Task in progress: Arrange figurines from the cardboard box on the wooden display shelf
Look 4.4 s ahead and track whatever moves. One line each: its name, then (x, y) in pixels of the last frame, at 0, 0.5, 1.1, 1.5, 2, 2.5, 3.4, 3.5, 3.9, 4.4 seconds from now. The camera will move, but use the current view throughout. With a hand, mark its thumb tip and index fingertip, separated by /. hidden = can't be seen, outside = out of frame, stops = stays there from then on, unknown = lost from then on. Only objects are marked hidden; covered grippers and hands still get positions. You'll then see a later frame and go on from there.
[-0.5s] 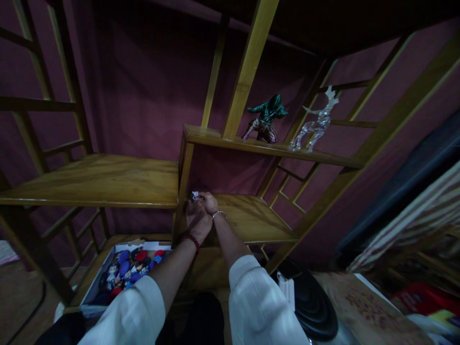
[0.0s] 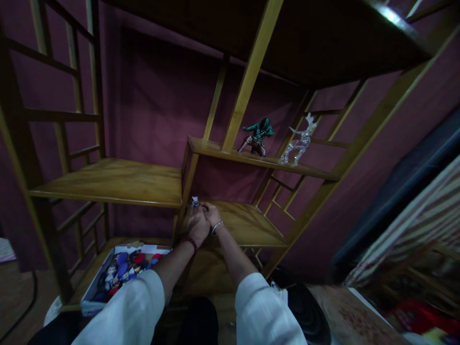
left hand: (205, 216)/(206, 206) (204, 230)/(210, 219) (192, 266)/(198, 241) (167, 290)/(174, 269) (123, 286)/(132, 275) (114, 285)/(111, 281) (111, 281)/(112, 275) (112, 282)/(112, 276) (110, 282)/(111, 274) (112, 287)/(119, 270)
right hand: (203, 209)/(198, 205) (205, 222)/(198, 218) (192, 245)/(189, 233) (167, 273)/(166, 259) (142, 281)/(136, 274) (140, 284)/(134, 283) stops

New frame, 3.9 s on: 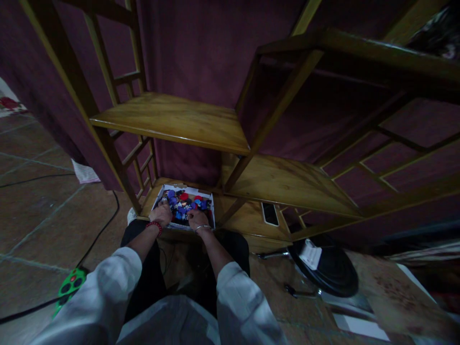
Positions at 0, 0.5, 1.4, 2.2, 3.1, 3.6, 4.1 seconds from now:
right hand: (190, 216)/(187, 217) (191, 217)/(187, 218) (187, 216)/(186, 206) (191, 214)/(191, 209) stops

